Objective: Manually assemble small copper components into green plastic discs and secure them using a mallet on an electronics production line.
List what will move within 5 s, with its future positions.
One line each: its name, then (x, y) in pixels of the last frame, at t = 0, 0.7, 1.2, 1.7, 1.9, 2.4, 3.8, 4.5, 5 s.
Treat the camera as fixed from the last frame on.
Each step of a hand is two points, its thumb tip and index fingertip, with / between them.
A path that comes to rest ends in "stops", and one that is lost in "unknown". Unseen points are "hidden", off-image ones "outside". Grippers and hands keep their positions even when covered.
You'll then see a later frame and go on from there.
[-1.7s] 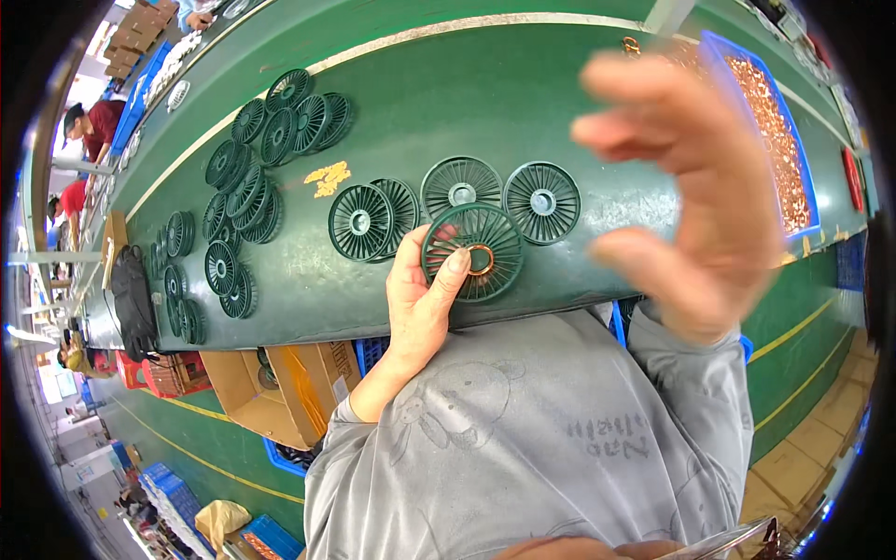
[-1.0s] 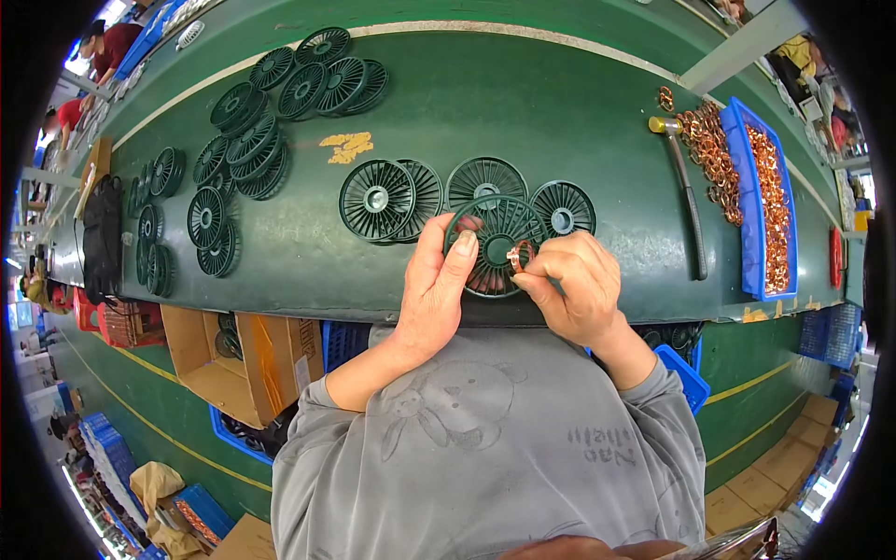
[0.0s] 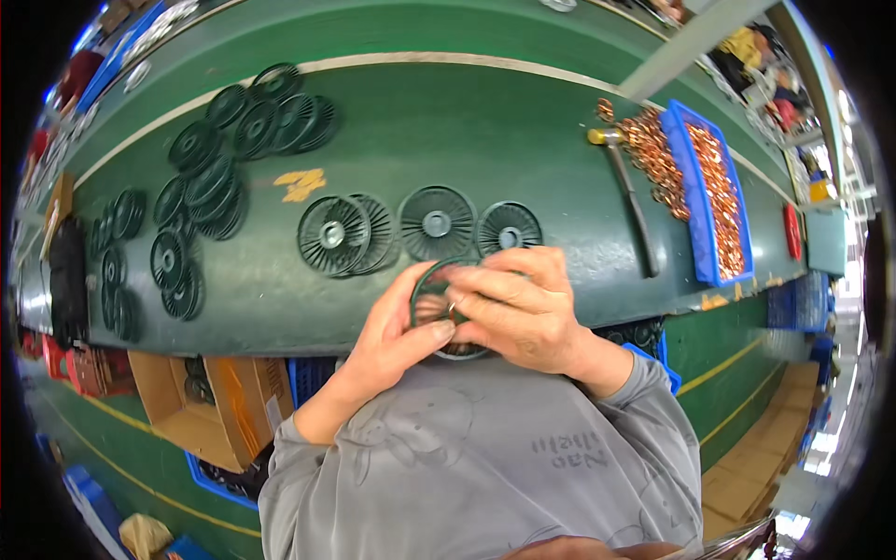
green spoked disc: (454, 307) (295, 236) (276, 254) stops
green spoked disc: (168, 259) (168, 259) (172, 242) (274, 231) (443, 247) (448, 248) (529, 306) (569, 250) (569, 250)
copper ring: hidden hidden hidden (576, 211) (513, 246) (458, 255) hidden hidden hidden
left hand: (447, 323)/(447, 260) (311, 260)/(293, 231) (191, 251)/(165, 235) (257, 263)/(246, 237) (389, 235)/(420, 224) (435, 262)/(425, 225) (524, 323)/(529, 275) (529, 263)/(547, 229) (266, 152)/(263, 109)
right hand: (465, 318)/(465, 285) (653, 183)/(658, 195) (645, 183)/(649, 190) (575, 223)/(582, 219) (514, 266)/(523, 266) (466, 278)/(466, 266) (540, 311)/(543, 258) (649, 181)/(660, 188) (656, 183)/(665, 188)

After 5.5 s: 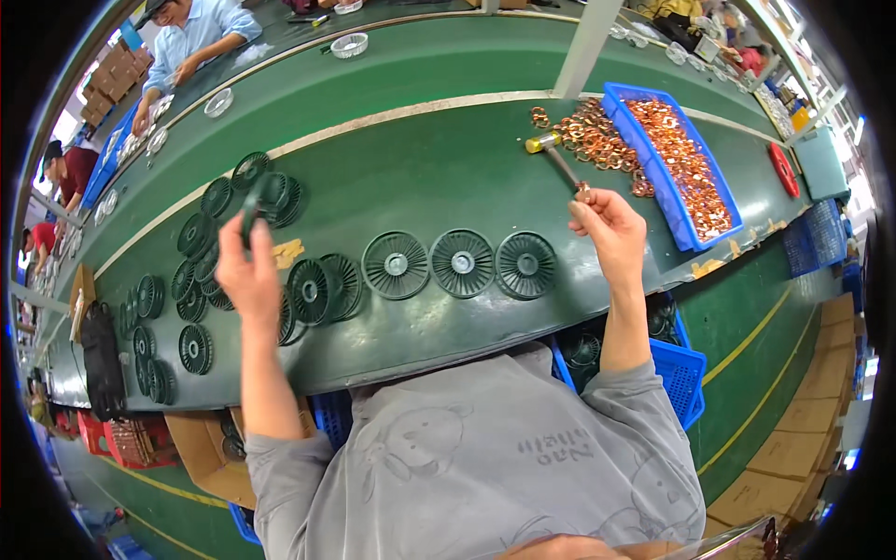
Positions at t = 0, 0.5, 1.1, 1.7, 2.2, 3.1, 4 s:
yellow-headed mallet: (563, 167) (563, 167) (563, 167) (563, 167) (563, 167) (563, 167) (598, 177)
green spoked disc: (255, 210) (442, 273) (446, 287) (532, 309) (579, 282) (608, 269) (595, 237)
copper ring: (582, 189) (464, 283) (450, 290) (521, 323) (571, 287) (580, 290) hidden
left hand: (260, 226)/(251, 213) (419, 272)/(420, 250) (445, 293)/(435, 253) (519, 316)/(515, 280) (547, 274)/(544, 264) (563, 291)/(557, 263) (579, 271)/(595, 244)
right hand: (575, 203)/(574, 199) (461, 300)/(473, 290) (464, 292)/(463, 266) (564, 252)/(559, 228) (566, 307)/(580, 293) (567, 300)/(583, 288) (617, 223)/(618, 215)

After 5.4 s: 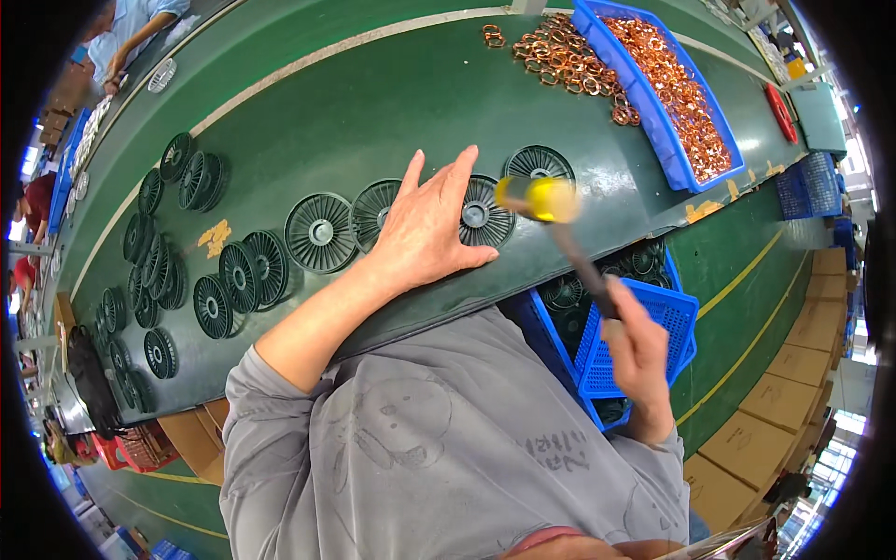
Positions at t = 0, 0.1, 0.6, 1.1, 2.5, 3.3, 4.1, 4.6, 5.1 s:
yellow-headed mallet: (574, 255) (542, 259) (521, 290) (504, 255) (423, 253) (506, 235) (404, 266) (349, 298) (334, 271)
green spoked disc: (211, 307) (211, 307) (211, 307) (211, 307) (211, 307) (211, 307) (211, 307) (211, 307) (246, 312)
green spoked disc: (476, 213) (475, 212) (505, 177) stops
green spoked disc: (239, 277) (239, 277) (239, 277) (239, 277) (239, 277) (352, 264) (368, 242) stops
green spoked disc: (266, 269) (266, 269) (266, 269) (266, 269) (266, 269) (266, 269) (279, 279) (295, 280) (297, 254)
green spoked disc: (322, 232) (322, 232) (322, 232) (322, 232) (363, 246) (350, 155) stops
green spoked disc: (382, 216) (382, 216) (382, 216) (421, 224) (444, 158) stops
left hand: (486, 252)/(474, 148) (488, 250)/(469, 143) (430, 258)/(410, 146) (430, 267)/(405, 159) (367, 295)/(319, 192) (379, 298)/(331, 209) (314, 301)/(251, 238) (330, 311)/(257, 245) (274, 328)/(201, 287)
right hand: (613, 318)/(610, 276) (593, 314)/(585, 275) (577, 326)/(564, 289) (573, 310)/(561, 271) (497, 284)/(472, 251) (530, 302)/(506, 260) (478, 305)/(450, 268) (429, 306)/(397, 278) (399, 312)/(376, 280)

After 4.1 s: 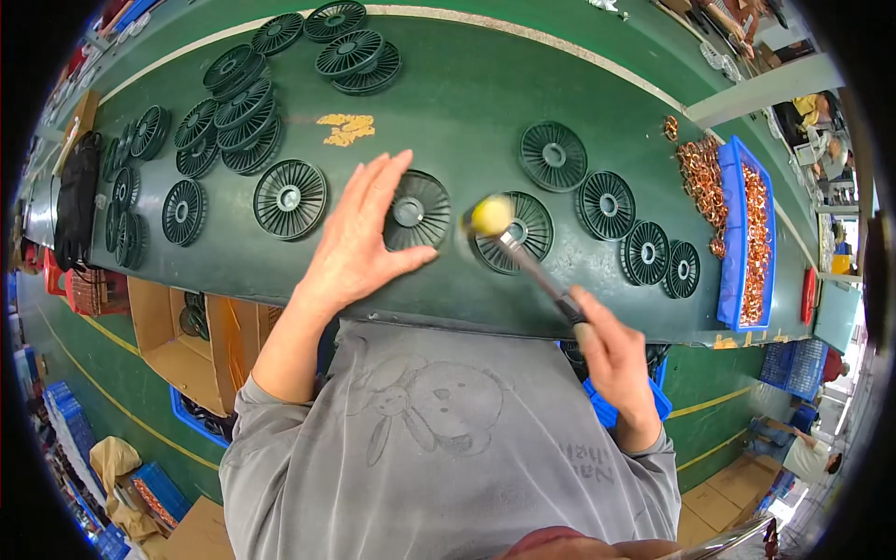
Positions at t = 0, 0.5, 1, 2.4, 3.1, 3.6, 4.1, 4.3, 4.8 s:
yellow-headed mallet: (535, 272) (472, 272) (474, 239) (668, 160) stops
green spoked disc: (290, 199) (290, 199) (334, 220) (377, 248) (479, 228) (497, 245) (216, 313) (137, 329) hidden
green spoked disc: (645, 253) (645, 253) (645, 253) (645, 253) (564, 157) (531, 171) (233, 244) (114, 328) hidden
green spoked disc: (682, 269) (682, 269) (682, 269) (668, 280) (569, 161) (533, 180) (233, 258) (118, 329) hidden
green spoked disc: (512, 232) (512, 232) (512, 232) (512, 232) (512, 232) (505, 211) (225, 277) (125, 328) hidden
green spoked disc: (409, 211) (430, 224) (450, 201) (450, 201) (486, 239) (502, 227) (222, 295) (131, 328) hidden
green spoked disc: (553, 155) (553, 155) (553, 155) (553, 155) (553, 155) (523, 151) (239, 211) (103, 328) hidden
green spoked disc: (606, 204) (606, 204) (606, 204) (606, 204) (556, 151) (525, 161) (236, 228) (108, 329) hidden
left hand: (424, 253)/(406, 153) (441, 272)/(411, 165) (358, 254)/(305, 165) (383, 250)/(376, 228) (489, 248)/(493, 181) (503, 258)/(490, 183) (223, 272)/(209, 219) (136, 323)/(103, 337) (223, 329)/(208, 321)
right hand: (578, 337)/(576, 297) (548, 320)/(536, 282) (522, 312)/(514, 272) (670, 274)/(707, 249) (565, 166)/(569, 100) (523, 183)/(535, 122) (526, 221)/(531, 154) (684, 173)/(693, 162) (708, 200)/(712, 192)

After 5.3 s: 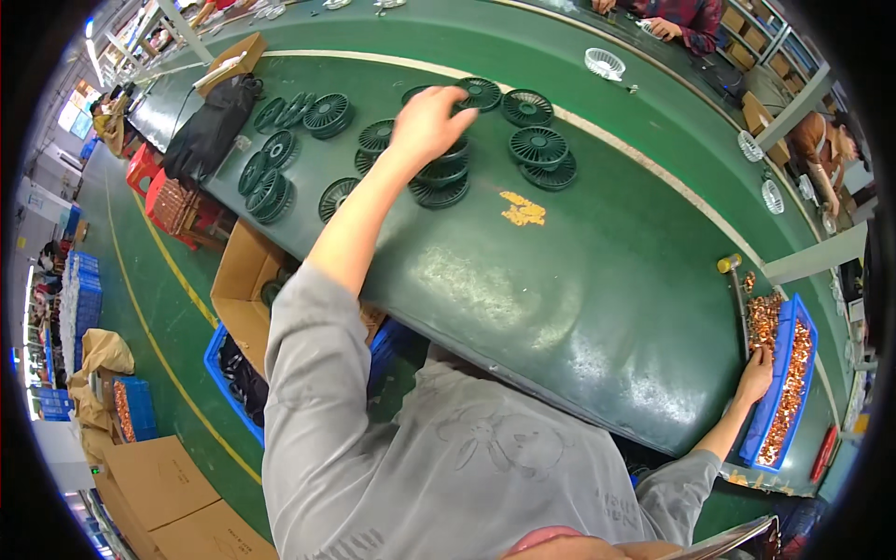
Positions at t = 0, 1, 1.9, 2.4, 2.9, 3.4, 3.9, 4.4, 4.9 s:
green spoked disc: (538, 147) (525, 223) (554, 318) (567, 348) (571, 297) (635, 348) (637, 350) (622, 375) (621, 361)
copper ring: hidden hidden hidden hidden (693, 341) (647, 367) (637, 359) (627, 363) (618, 367)
left hand: (474, 112)/(461, 92) (517, 243)/(524, 190) (538, 292)/(542, 250) (547, 367)/(579, 313) (556, 301)/(552, 286) (617, 324)/(624, 315) (624, 340)/(628, 316) (607, 361)/(616, 341) (610, 368)/(626, 336)
right hand: (760, 349)/(764, 348) (747, 348)/(747, 349) (743, 335)/(747, 334) (691, 328)/(691, 324) (688, 346)/(688, 347) (640, 376)/(654, 379) (630, 366)/(642, 367) (604, 394)/(627, 373) (730, 367)/(735, 353)

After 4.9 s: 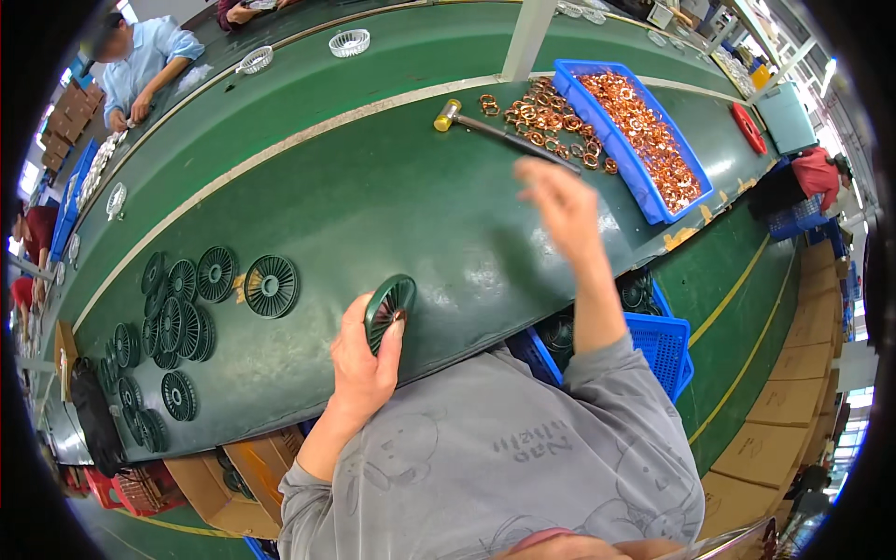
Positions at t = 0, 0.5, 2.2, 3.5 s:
green spoked disc: (391, 314) (398, 291) stops
green spoked disc: (270, 286) (270, 286) (393, 339) (399, 291)
left hand: (395, 324)/(374, 292) (369, 302)/(334, 255) (390, 342)/(374, 301) (224, 272)/(214, 269)
right hand: (528, 188)/(522, 172) (589, 160)/(595, 165) (412, 355)/(389, 328) (455, 236)/(456, 229)

